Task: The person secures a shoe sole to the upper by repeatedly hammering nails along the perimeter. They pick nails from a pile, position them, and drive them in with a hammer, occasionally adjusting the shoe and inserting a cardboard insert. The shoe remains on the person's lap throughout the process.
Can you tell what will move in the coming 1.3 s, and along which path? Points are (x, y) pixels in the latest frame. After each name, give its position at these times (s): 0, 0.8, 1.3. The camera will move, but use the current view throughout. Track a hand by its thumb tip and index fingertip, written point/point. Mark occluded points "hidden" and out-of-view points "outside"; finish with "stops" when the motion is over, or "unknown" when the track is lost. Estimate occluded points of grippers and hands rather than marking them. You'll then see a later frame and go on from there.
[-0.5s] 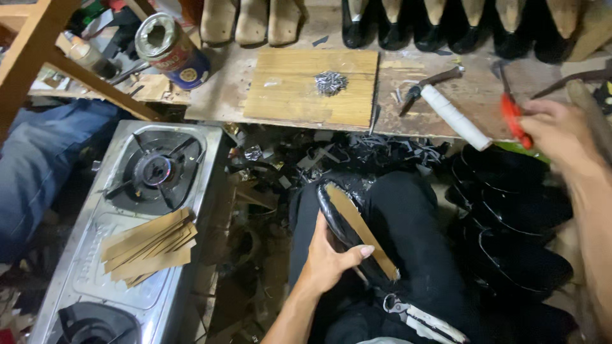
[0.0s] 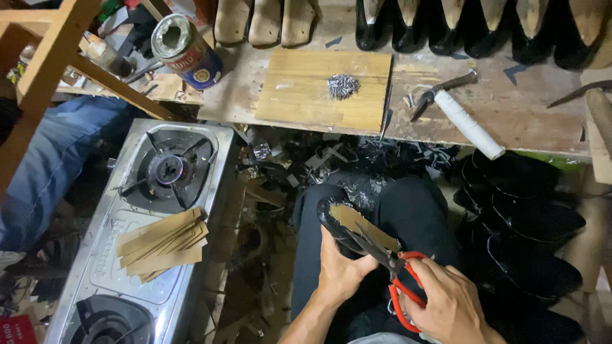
black shoe with tan cardboard insole: (358, 233) (346, 196) (321, 183)
red-handled scissors: (395, 269) (379, 237) (347, 223)
left hand: (383, 253)/(352, 219) (370, 215)/(343, 184) (342, 202)/(321, 169)
right hand: (403, 293)/(407, 255) (382, 259)/(387, 225) (348, 242)/(356, 213)

